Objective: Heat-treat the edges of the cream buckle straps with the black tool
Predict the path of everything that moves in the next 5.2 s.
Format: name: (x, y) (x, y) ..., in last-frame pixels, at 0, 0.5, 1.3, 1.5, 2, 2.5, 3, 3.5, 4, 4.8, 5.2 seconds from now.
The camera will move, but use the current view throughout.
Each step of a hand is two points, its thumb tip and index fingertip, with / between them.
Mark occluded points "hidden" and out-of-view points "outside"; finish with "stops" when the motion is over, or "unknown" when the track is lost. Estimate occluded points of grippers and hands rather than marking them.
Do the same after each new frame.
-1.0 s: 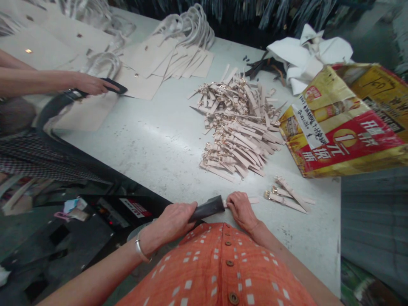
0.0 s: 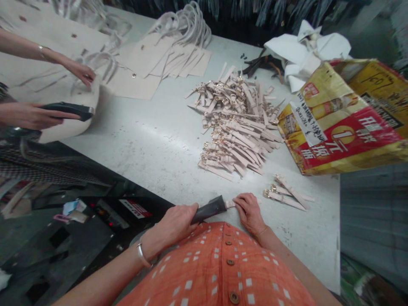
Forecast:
black nozzle tool with hose: (208, 210) (209, 210) (219, 211) (224, 208) (225, 209) (213, 202) (223, 205) (218, 210) (206, 198) (195, 205) (190, 210)
cream buckle strap: (233, 203) (232, 204) (238, 204) (241, 202) (240, 200) (237, 204) (241, 201) (238, 203) (234, 205) (286, 200) (286, 200)
cream buckle strap: (215, 171) (215, 171) (215, 171) (215, 171) (215, 171) (215, 171) (215, 171) (215, 171) (215, 171) (215, 170) (218, 187)
left hand: (198, 222)/(196, 219) (198, 225)/(196, 219) (204, 228)/(204, 221) (210, 224)/(212, 214) (212, 223)/(214, 214) (203, 217)/(199, 212) (210, 217)/(209, 212) (207, 225)/(204, 219) (197, 213)/(193, 209) (185, 222)/(181, 220) (181, 227)/(178, 224)
right hand: (238, 205)/(233, 201) (237, 205)/(233, 202) (240, 203)/(234, 197) (242, 203)/(238, 193) (243, 202)/(240, 190) (242, 202)/(239, 192) (242, 202)/(238, 193) (242, 203)/(237, 194) (241, 208)/(236, 200) (220, 183)/(216, 173) (225, 191)/(220, 189)

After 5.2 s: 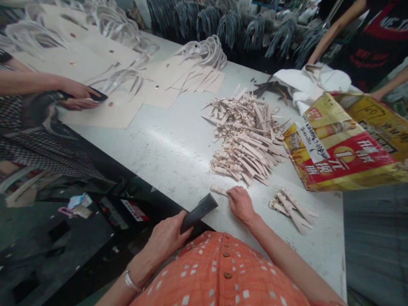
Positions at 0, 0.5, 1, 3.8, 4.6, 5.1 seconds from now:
black nozzle tool with hose: (199, 212) (210, 210) (210, 211) hidden hidden hidden
cream buckle strap: (224, 193) (235, 206) (238, 210) hidden hidden hidden
left hand: (190, 228)/(186, 225) (200, 225)/(197, 220) (201, 226)/(198, 222) unknown
right hand: (232, 198)/(227, 195) (231, 209)/(230, 201) (233, 210)/(231, 205) unknown

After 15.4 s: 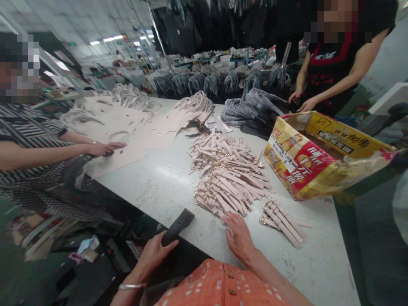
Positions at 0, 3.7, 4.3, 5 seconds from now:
black nozzle tool with hose: (178, 227) (167, 215) (171, 223) (178, 225)
left hand: (177, 240)/(172, 235) (160, 225)/(161, 218) (163, 238)/(164, 234) (169, 238)/(168, 234)
right hand: (231, 231)/(223, 219) (208, 224)/(204, 218) (206, 225)/(207, 224) (200, 226)/(201, 223)

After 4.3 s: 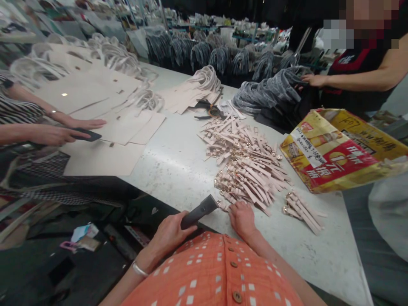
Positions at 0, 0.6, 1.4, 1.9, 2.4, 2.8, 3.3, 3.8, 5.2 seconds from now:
black nozzle tool with hose: (199, 212) (205, 213) (208, 213) (208, 214) (209, 215) (210, 216) (210, 216) (210, 217) (207, 214)
cream buckle strap: (228, 209) (228, 214) (227, 212) (225, 211) (231, 213) (232, 215) stops

